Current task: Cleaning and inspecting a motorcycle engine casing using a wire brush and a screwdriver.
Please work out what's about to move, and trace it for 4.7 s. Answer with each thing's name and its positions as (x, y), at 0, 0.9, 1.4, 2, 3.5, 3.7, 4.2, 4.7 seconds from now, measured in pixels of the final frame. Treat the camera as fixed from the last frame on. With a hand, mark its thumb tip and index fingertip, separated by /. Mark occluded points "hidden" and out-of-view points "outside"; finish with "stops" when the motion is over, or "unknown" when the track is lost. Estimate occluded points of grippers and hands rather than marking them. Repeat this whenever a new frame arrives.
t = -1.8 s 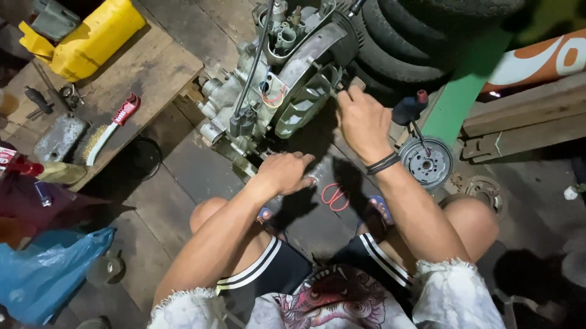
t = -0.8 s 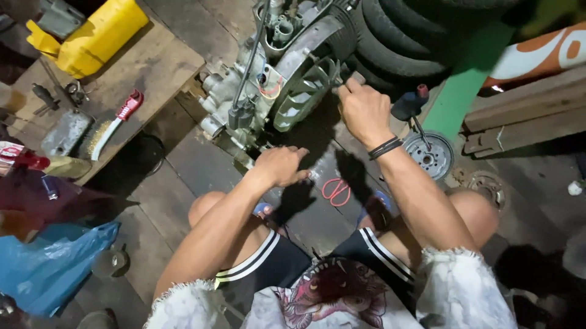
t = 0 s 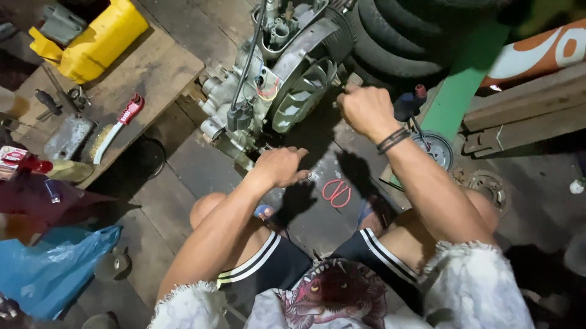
small metal tool: (336, 99) (337, 83) (346, 80) (319, 77) (370, 109) (377, 107) (333, 84) (305, 72)
left hand: (305, 173)/(303, 152) (302, 174)/(301, 152) (303, 172)/(301, 152) (312, 147)/(302, 136) (296, 133)/(285, 135) (298, 126)/(286, 131) (298, 131)/(285, 133) (293, 176)/(287, 158)
right hand: (346, 105)/(349, 104) (342, 99)/(350, 100) (351, 86)/(352, 80) (326, 81)/(333, 83) (377, 111)/(381, 105) (382, 114)/(387, 106) (328, 85)/(342, 84) (301, 80)/(313, 70)

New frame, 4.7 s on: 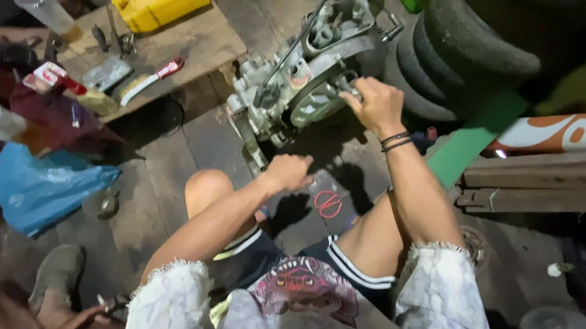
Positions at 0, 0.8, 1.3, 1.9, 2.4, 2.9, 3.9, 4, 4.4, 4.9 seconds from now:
small metal tool: (349, 90) (378, 84) (374, 79) (357, 77) (357, 74) (365, 78) (327, 118) (334, 113) (331, 117) (328, 153)
left hand: (308, 180)/(306, 164) (306, 186)/(306, 170) (305, 183)/(303, 168) (307, 182)/(302, 167) (308, 184)/(305, 170) (304, 183)/(301, 169) (307, 183)/(307, 168) (307, 183)/(307, 168) (304, 185)/(306, 168) (289, 160)/(290, 158)
right hand: (343, 95)/(356, 90) (370, 87)/(375, 93) (370, 84)/(369, 96) (352, 81)/(356, 83) (354, 78)/(361, 80) (371, 85)/(370, 89) (328, 122)/(331, 128) (333, 117)/(335, 122) (333, 120)/(329, 124) (329, 152)/(333, 156)

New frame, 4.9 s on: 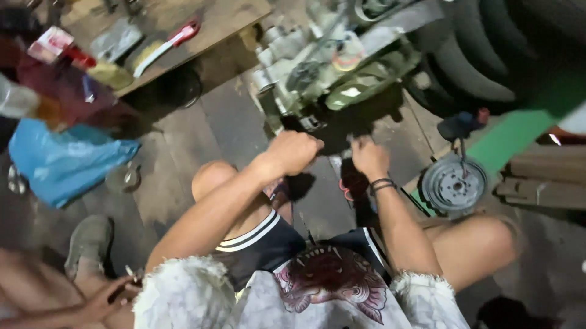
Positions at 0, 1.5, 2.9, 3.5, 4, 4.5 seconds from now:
wire brush with red and white handle: (165, 48) (351, 51) (393, 127) (397, 123) (396, 123) (425, 111)
left hand: (310, 154)/(311, 151) (364, 45)/(368, 27) (371, 64)/(382, 42) (356, 53)/(355, 55) (336, 54)/(344, 54) (326, 58)/(340, 70)
right hand: (354, 141)/(358, 145) (373, 75)/(355, 71) (381, 133)/(372, 136) (380, 130)/(375, 129) (381, 130)/(375, 132) (411, 115)/(402, 115)

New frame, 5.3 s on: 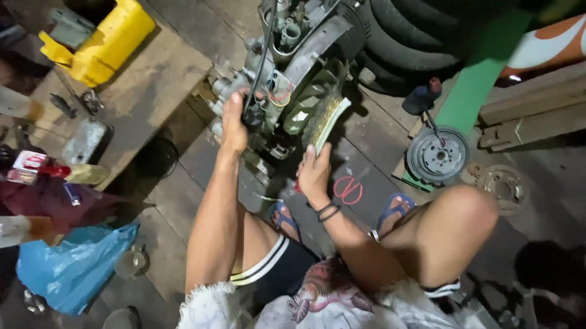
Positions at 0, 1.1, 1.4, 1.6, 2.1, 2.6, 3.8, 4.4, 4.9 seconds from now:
wire brush with red and white handle: (322, 142) (343, 114) (332, 127) (335, 127) (335, 123) (351, 102) (318, 142) (315, 151) (337, 122)
right hand: (312, 148)/(311, 152) (331, 117)/(330, 116) (320, 129)/(321, 130) (322, 133)/(324, 128) (320, 126)/(321, 124) (337, 108)/(339, 105) (309, 140)/(309, 142) (308, 153)/(305, 157) (329, 125)/(329, 121)

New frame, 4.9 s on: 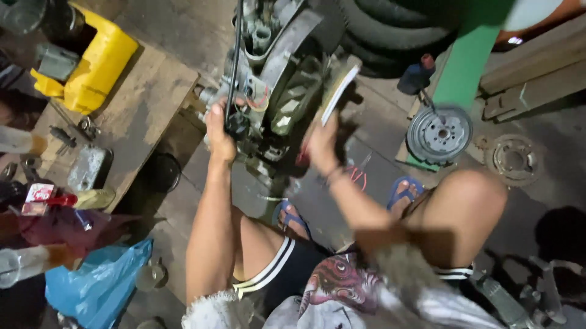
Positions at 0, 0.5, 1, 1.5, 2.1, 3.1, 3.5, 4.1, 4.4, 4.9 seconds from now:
wire brush with red and white handle: (327, 112) (326, 122) (324, 116) (318, 129) (336, 91) (337, 83) (350, 130) (413, 95) (350, 136) (333, 133)
left hand: (216, 107)/(243, 103) (214, 104)/(244, 100) (214, 103)/(244, 100) (214, 101)/(240, 97) (215, 100)/(243, 96) (211, 103)/(240, 99) (241, 108)/(231, 103) (287, 146)/(273, 131) (282, 131)/(280, 132) (281, 127)/(280, 121)
right hand: (318, 117)/(318, 112) (318, 126)/(316, 128) (314, 118)/(313, 121) (310, 134)/(310, 132) (329, 97)/(325, 99) (332, 91)/(329, 92) (343, 135)/(345, 129) (388, 97)/(388, 99) (341, 138)/(341, 140) (326, 140)/(334, 135)

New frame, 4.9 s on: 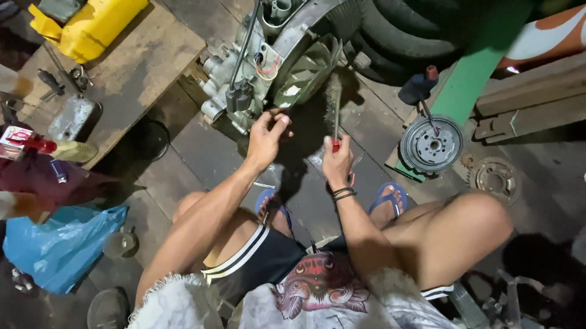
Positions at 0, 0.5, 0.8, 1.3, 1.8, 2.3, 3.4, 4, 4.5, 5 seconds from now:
wire brush with red and white handle: (335, 133) (346, 128) (345, 127) (347, 122) (335, 108) (331, 106) (342, 95) (326, 112) stops
left hand: (285, 119)/(284, 113) (295, 118)/(290, 110) (299, 111)/(287, 100) (294, 125)/(287, 117) (284, 118)/(288, 129) (285, 125)/(290, 135) (287, 121)/(293, 137) (285, 119)/(290, 137) stops
right hand: (327, 139)/(336, 135) (344, 136)/(334, 142) (334, 133)/(332, 138) (352, 123)/(332, 135) (340, 118)/(319, 125) (332, 120)/(311, 133) (349, 104)/(321, 122) (326, 125)/(303, 149) (333, 121)/(309, 135) (334, 119)/(306, 141)

